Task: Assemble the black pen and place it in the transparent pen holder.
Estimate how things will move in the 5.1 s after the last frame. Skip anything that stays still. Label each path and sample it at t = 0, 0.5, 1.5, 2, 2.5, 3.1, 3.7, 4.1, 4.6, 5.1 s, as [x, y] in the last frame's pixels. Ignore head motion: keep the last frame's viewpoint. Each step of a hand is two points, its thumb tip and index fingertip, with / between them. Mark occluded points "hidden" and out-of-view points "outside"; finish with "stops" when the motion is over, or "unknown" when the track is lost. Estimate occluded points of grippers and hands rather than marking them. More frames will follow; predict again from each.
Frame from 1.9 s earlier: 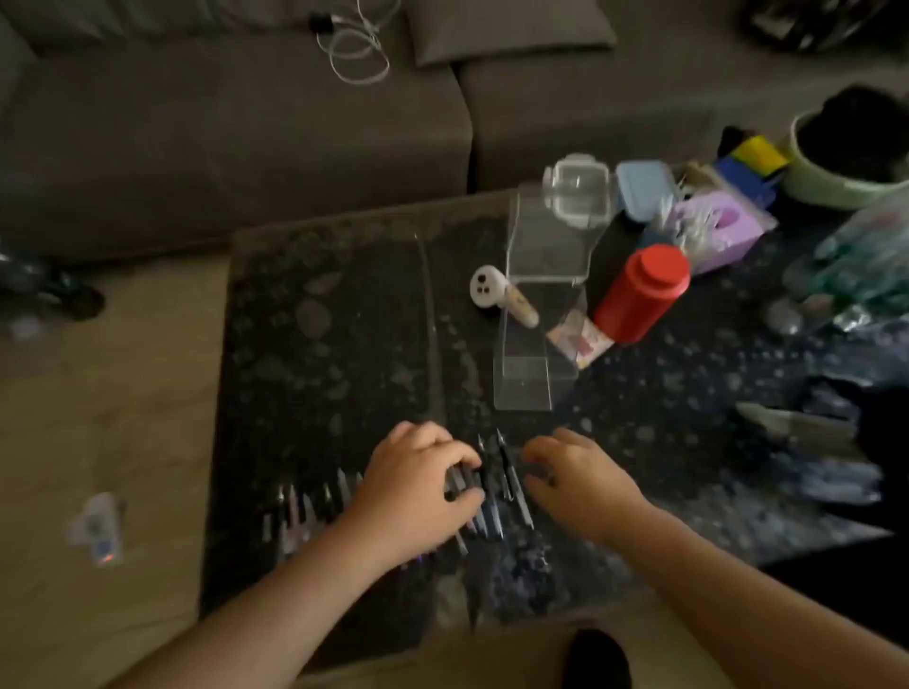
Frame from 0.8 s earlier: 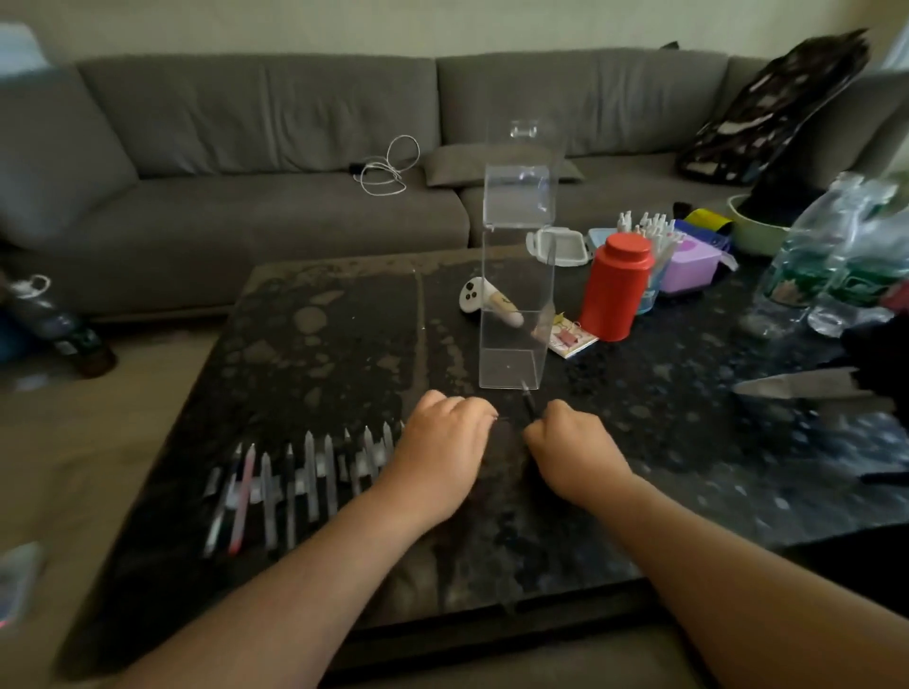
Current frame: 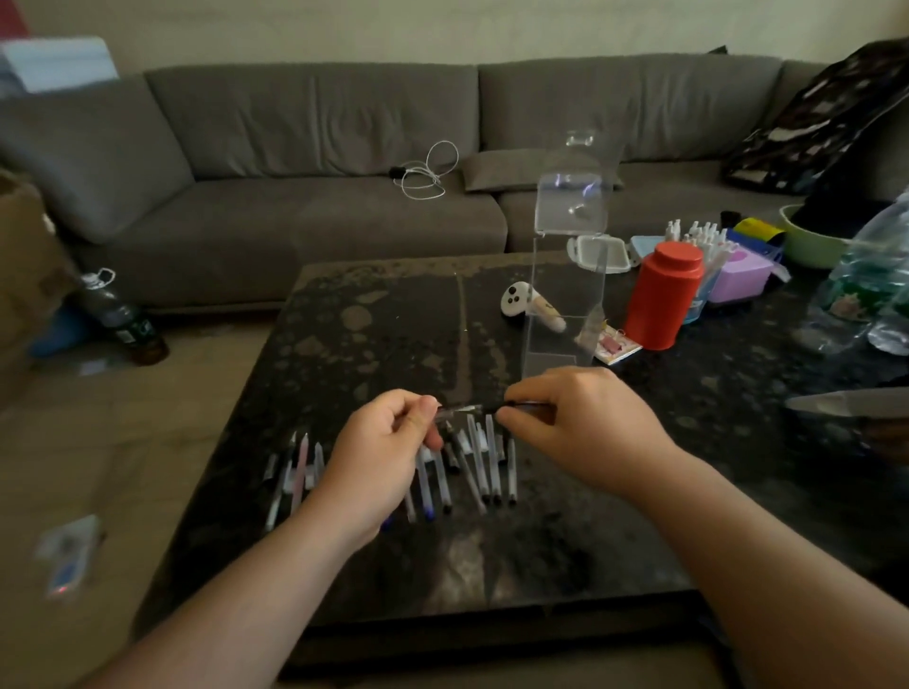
black pen: [514, 408] [503, 406] [460, 409] [588, 280] [560, 330] [559, 352] stops
black-grip clear pen: [511, 466] [511, 466] [511, 466] [511, 466] [511, 466] [520, 457] [550, 457] [537, 397] [506, 399] [495, 407]
dark pen cap: [442, 413] [440, 404] [442, 408] [594, 266] [545, 311] [543, 319] stops
smoky pen cap: hidden hidden hidden hidden hidden hidden [505, 416] [443, 397] [440, 401] [454, 412]
left hand: [422, 391]/[441, 424] [420, 386]/[438, 419] [432, 399]/[436, 404] [455, 414]/[465, 416] [483, 431]/[495, 430] [510, 450]/[502, 445] [494, 421]/[510, 398] [435, 402]/[441, 390] [432, 408]/[436, 390] [445, 418]/[453, 396]
right hand: [499, 410]/[498, 402] [493, 408]/[492, 407] [453, 405]/[436, 404] [590, 281]/[584, 278] [568, 333]/[562, 328] [511, 455]/[500, 450] [541, 459]/[552, 431] [531, 401]/[521, 392] [499, 391]/[494, 388] [487, 413]/[481, 396]

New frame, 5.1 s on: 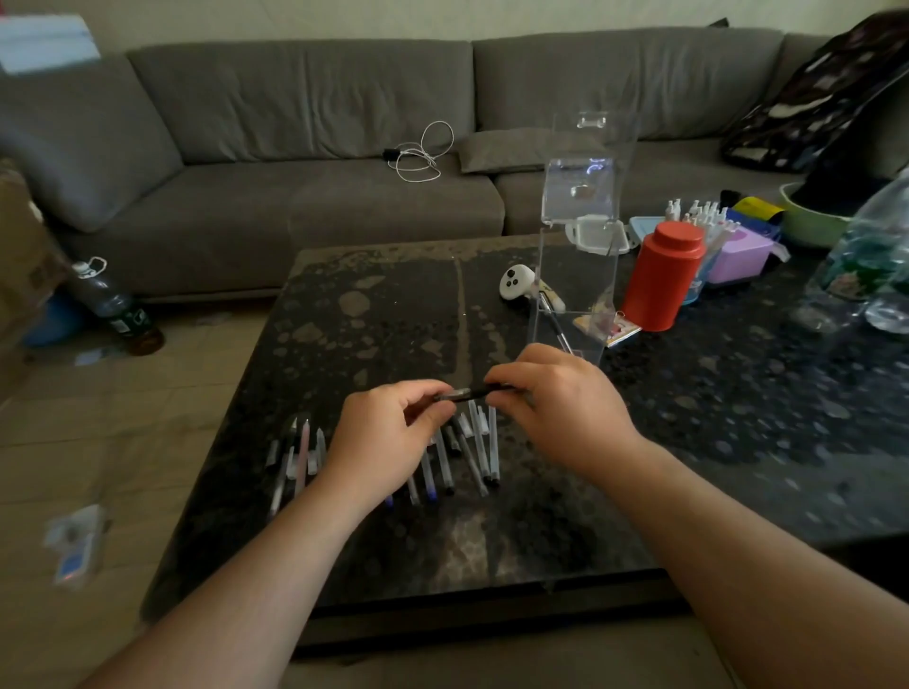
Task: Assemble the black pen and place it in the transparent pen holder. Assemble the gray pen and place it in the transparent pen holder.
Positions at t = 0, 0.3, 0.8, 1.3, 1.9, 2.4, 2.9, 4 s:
black-grip clear pen: [497, 389] [497, 397] [499, 388] [575, 294] [570, 324] [567, 346] stops
gray translucent pen: [493, 443] [493, 443] [493, 443] [493, 443] [493, 443] [517, 441] [551, 432] [517, 386]
smoky pen cap: [456, 395] [452, 401] [463, 382] [569, 274] [555, 290] [544, 303] stops
clear gray pen cap: hidden hidden hidden hidden hidden hidden [492, 417] [462, 387]
left hand: [447, 401]/[455, 379] [442, 406]/[452, 386] [448, 395]/[452, 366] [484, 425]/[494, 414] [470, 422]/[481, 417] [480, 423]/[484, 395] [497, 415]/[500, 402] [450, 388]/[464, 373]
right hand: [489, 395]/[483, 378] [486, 402]/[488, 392] [487, 389]/[472, 380] [580, 292]/[576, 264] [533, 334]/[524, 331] [496, 437]/[503, 445] [542, 441]/[545, 417] [491, 386]/[499, 383]

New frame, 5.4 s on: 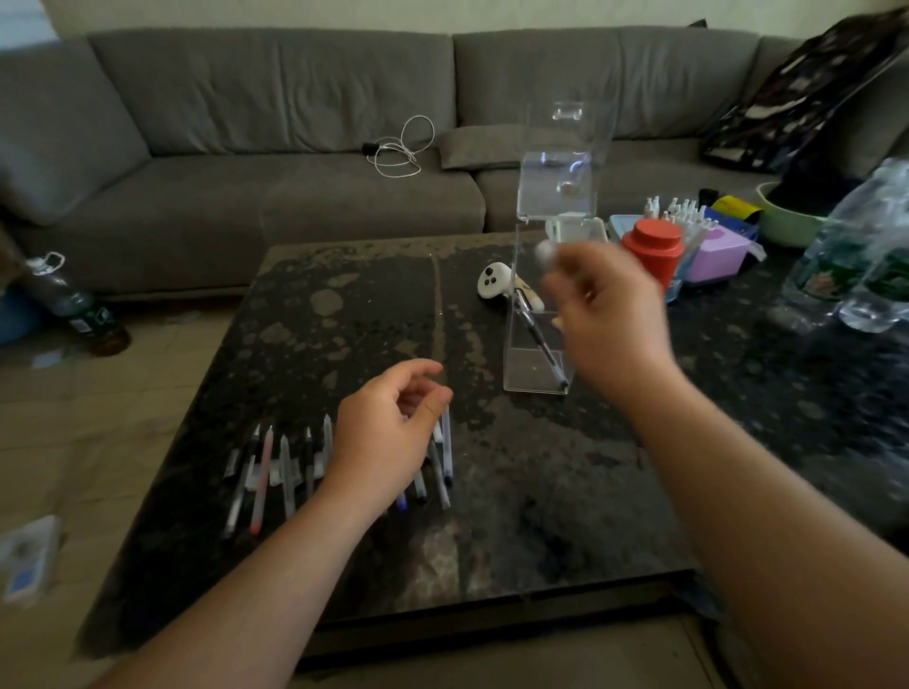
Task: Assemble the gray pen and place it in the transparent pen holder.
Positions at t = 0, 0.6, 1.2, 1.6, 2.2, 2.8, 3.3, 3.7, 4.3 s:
gray translucent pen: [557, 277] [547, 339] [537, 335] stops
frosted gray pen: [446, 440] [446, 440] [446, 440] [452, 432] [508, 430] [476, 386] [473, 396] [460, 392] [572, 264]
clear gray pen cap: [547, 253] [523, 301] stops
frosted pen cap: hidden hidden hidden [437, 434] [418, 390] [423, 389] [437, 400] [432, 391] [586, 231]
left hand: [442, 388]/[440, 360] [431, 409]/[446, 396] [440, 424]/[431, 395] [450, 433]/[440, 409] [417, 390]/[429, 372] [411, 394]/[419, 376] [417, 398]/[430, 381] [422, 391]/[432, 374] [431, 412]/[443, 402]
right hand: [549, 277]/[545, 267] [551, 299]/[548, 318] [455, 439]/[435, 409] [445, 436]/[447, 407] [494, 432]/[505, 414] [467, 384]/[460, 385] [453, 394]/[452, 391] [446, 397]/[424, 382] [577, 249]/[578, 254]

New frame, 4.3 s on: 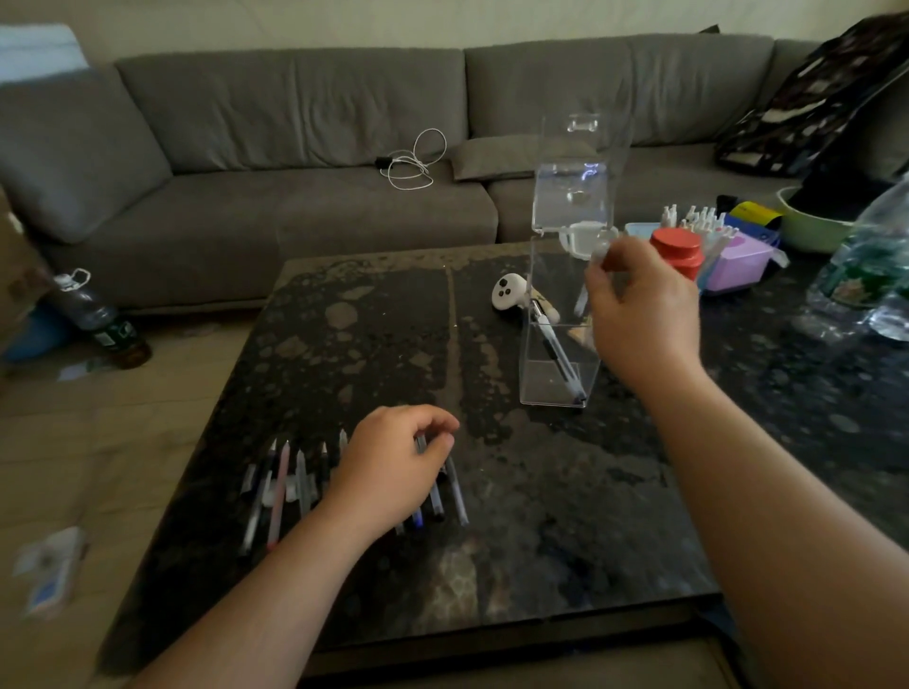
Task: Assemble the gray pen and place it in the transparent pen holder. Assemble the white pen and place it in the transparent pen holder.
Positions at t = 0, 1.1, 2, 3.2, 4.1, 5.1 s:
frosted gray pen: [591, 278] [554, 354] [554, 354] [554, 354] hidden hidden
black-grip clear pen: [456, 487] [469, 469] [499, 404] [475, 420] [563, 329] [561, 324]
white translucent pen: [435, 497] [435, 497] [435, 497] [435, 497] [435, 497] [473, 446]
frosted pen cap: [604, 243] [536, 317] [536, 317] [536, 317] hidden hidden
black pen cap: hidden [436, 451] [428, 407] [440, 413] [553, 298] [551, 296]
left hand: [447, 428]/[459, 418] [453, 462]/[450, 431] [421, 410]/[424, 395] [443, 418]/[448, 402] [441, 426]/[454, 419] [437, 460]/[432, 427]
right hand: [595, 261]/[596, 267] [465, 479]/[474, 442] [484, 397]/[497, 397] [450, 418]/[441, 406] [559, 330]/[559, 317] [471, 457]/[479, 445]

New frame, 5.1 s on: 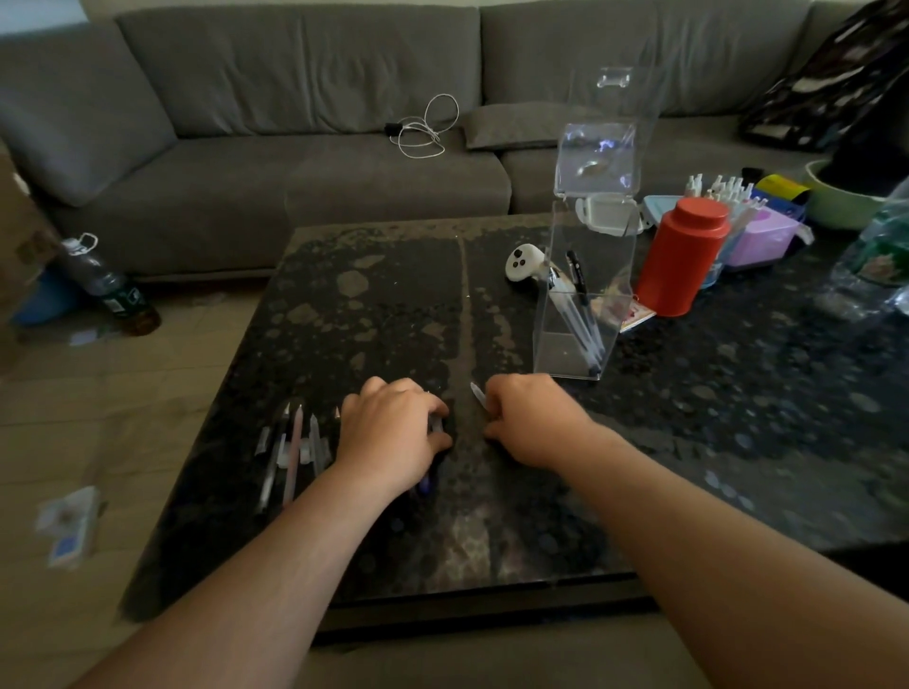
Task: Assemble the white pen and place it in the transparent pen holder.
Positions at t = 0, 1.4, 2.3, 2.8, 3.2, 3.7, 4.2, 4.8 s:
white translucent pen: [494, 409] [504, 379] [502, 376] [487, 384] [489, 383] [632, 227] [583, 285] [576, 296]
whitish pen cap: [436, 423] [449, 374] [444, 368] [455, 380] [460, 378] [659, 195] hidden hidden
left hand: [451, 427]/[445, 396] [427, 357]/[443, 370] [421, 351]/[435, 361] [431, 360]/[449, 370] [441, 361]/[455, 366] [427, 350]/[453, 356] [434, 351]/[460, 358] [432, 355]/[459, 364]
right hand: [484, 425]/[493, 413] [476, 374]/[469, 369] [480, 371]/[478, 371] [468, 379]/[481, 380] [470, 382]/[479, 385] [627, 221]/[627, 215] [561, 279]/[579, 216] [577, 271]/[564, 241]

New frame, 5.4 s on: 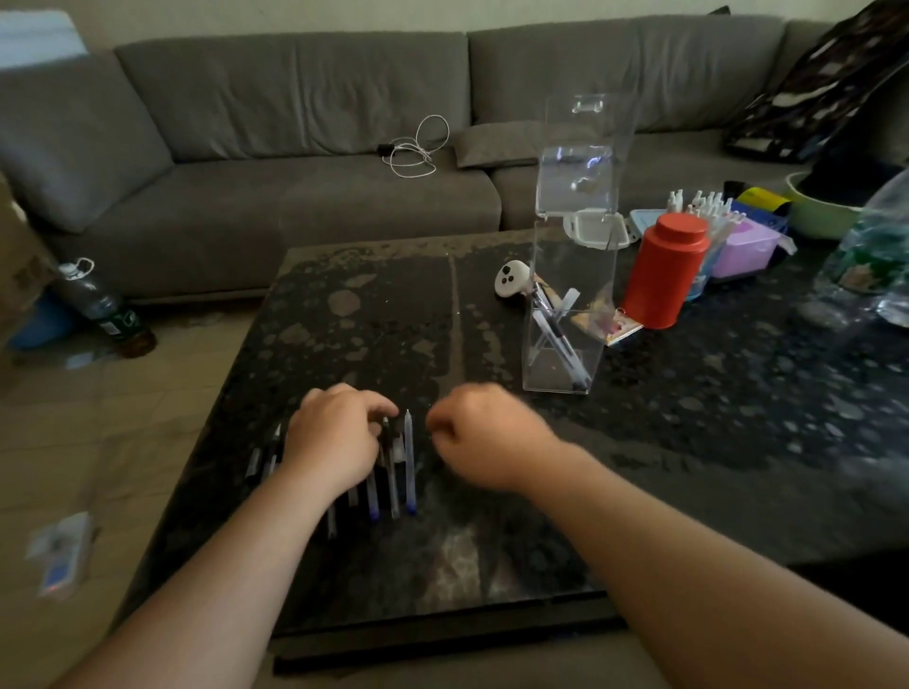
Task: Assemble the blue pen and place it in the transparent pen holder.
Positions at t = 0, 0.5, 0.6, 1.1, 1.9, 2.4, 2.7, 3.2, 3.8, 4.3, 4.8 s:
blue-ended translucent pen: [409, 462] [418, 453] [438, 439] [483, 405] [447, 392] [442, 407] [448, 406] [552, 250] [464, 387] [454, 387] [463, 394]
clear pen cap: [398, 449] [396, 442] [401, 446] [401, 413] [402, 397] [419, 405] [422, 404] [556, 212] [441, 385] [429, 382] [429, 389]
left hand: [373, 419]/[393, 399] [409, 447]/[400, 417] [413, 450]/[407, 421] [414, 406]/[416, 396] [406, 401]/[411, 384] [413, 409]/[419, 398] [424, 408]/[430, 393] [419, 397]/[428, 378] [423, 371]/[433, 370] [408, 372]/[419, 364] [414, 382]/[422, 374]
right hand: [434, 432]/[425, 433] [411, 479]/[407, 467] [430, 460]/[441, 453] [483, 409]/[481, 410] [450, 387]/[447, 383] [432, 398]/[437, 400] [432, 394]/[433, 397] [557, 238]/[550, 242] [452, 387]/[443, 380] [445, 378]/[437, 374] [440, 385]/[438, 387]

